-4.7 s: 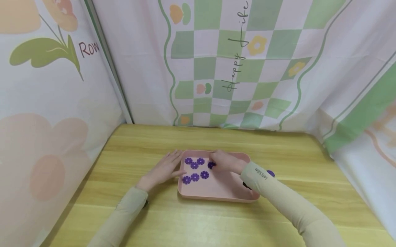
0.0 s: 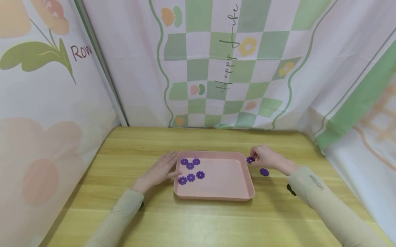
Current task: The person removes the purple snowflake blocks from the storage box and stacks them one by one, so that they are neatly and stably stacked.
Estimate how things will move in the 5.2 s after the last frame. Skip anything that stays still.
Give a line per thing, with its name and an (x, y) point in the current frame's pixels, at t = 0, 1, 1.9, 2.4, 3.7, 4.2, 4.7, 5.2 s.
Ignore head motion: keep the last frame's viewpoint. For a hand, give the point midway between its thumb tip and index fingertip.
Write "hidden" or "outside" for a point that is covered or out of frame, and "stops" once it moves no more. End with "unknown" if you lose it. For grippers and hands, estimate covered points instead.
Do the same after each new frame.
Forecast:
purple snowflake block: (251, 160) (262, 167) (263, 170) stops
right hand: (260, 161) (270, 169) (272, 172) (273, 173) (273, 168) (265, 163) (254, 161) (242, 163)

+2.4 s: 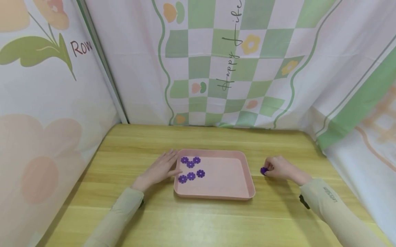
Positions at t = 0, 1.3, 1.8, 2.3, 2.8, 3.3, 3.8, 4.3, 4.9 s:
right hand: (273, 172) (273, 168) (266, 163) (255, 160) (243, 162) (232, 164) (224, 167) (216, 169) (213, 171)

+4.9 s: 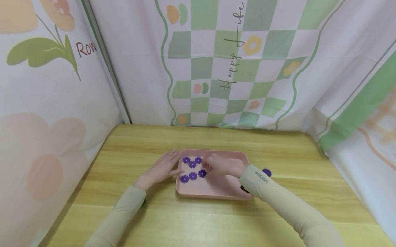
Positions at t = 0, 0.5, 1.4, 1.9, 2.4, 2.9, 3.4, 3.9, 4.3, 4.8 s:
purple snowflake block: (202, 174) (202, 174) (202, 173) (202, 173) (206, 171) (214, 167) (225, 164) (235, 162) (242, 161) (251, 161)
right hand: (214, 171) (211, 173) (210, 174) (210, 174) (213, 173) (222, 169) (234, 166) (244, 164) (250, 163) (259, 163)

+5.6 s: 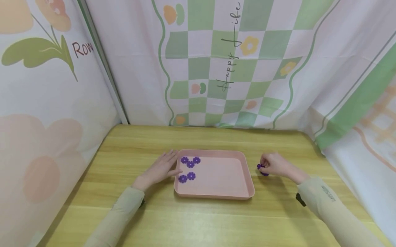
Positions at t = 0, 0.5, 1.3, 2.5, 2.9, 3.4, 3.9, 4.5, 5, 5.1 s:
right hand: (269, 168) (271, 171) (272, 171) (260, 161) (253, 158) (242, 158) (233, 160) (224, 164) (217, 167) (216, 167)

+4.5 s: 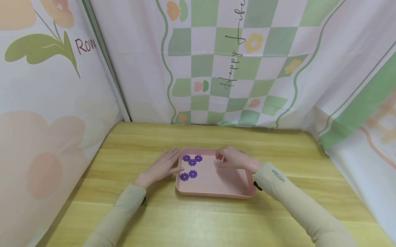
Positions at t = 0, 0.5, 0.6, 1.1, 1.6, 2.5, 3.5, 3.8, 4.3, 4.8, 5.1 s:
purple snowflake block: (193, 174) (193, 174) (193, 174) (193, 174) (193, 174) (193, 174) (193, 174) (193, 174) (197, 171) (205, 168) (211, 166)
right hand: (226, 163) (219, 165) (218, 166) (212, 169) (207, 171) (202, 173) (202, 174) (202, 174) (205, 171) (213, 170) (219, 167)

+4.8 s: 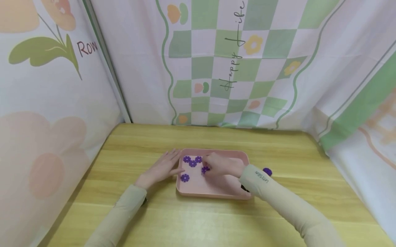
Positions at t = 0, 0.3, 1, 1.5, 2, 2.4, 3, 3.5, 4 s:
purple snowflake block: (205, 169) (211, 167) (225, 163) (233, 161) (242, 158) (247, 158) (256, 163) (262, 166) (265, 168)
right hand: (214, 171) (219, 168) (233, 164) (241, 162) (249, 159) (255, 160) (264, 164) (269, 167) (273, 170)

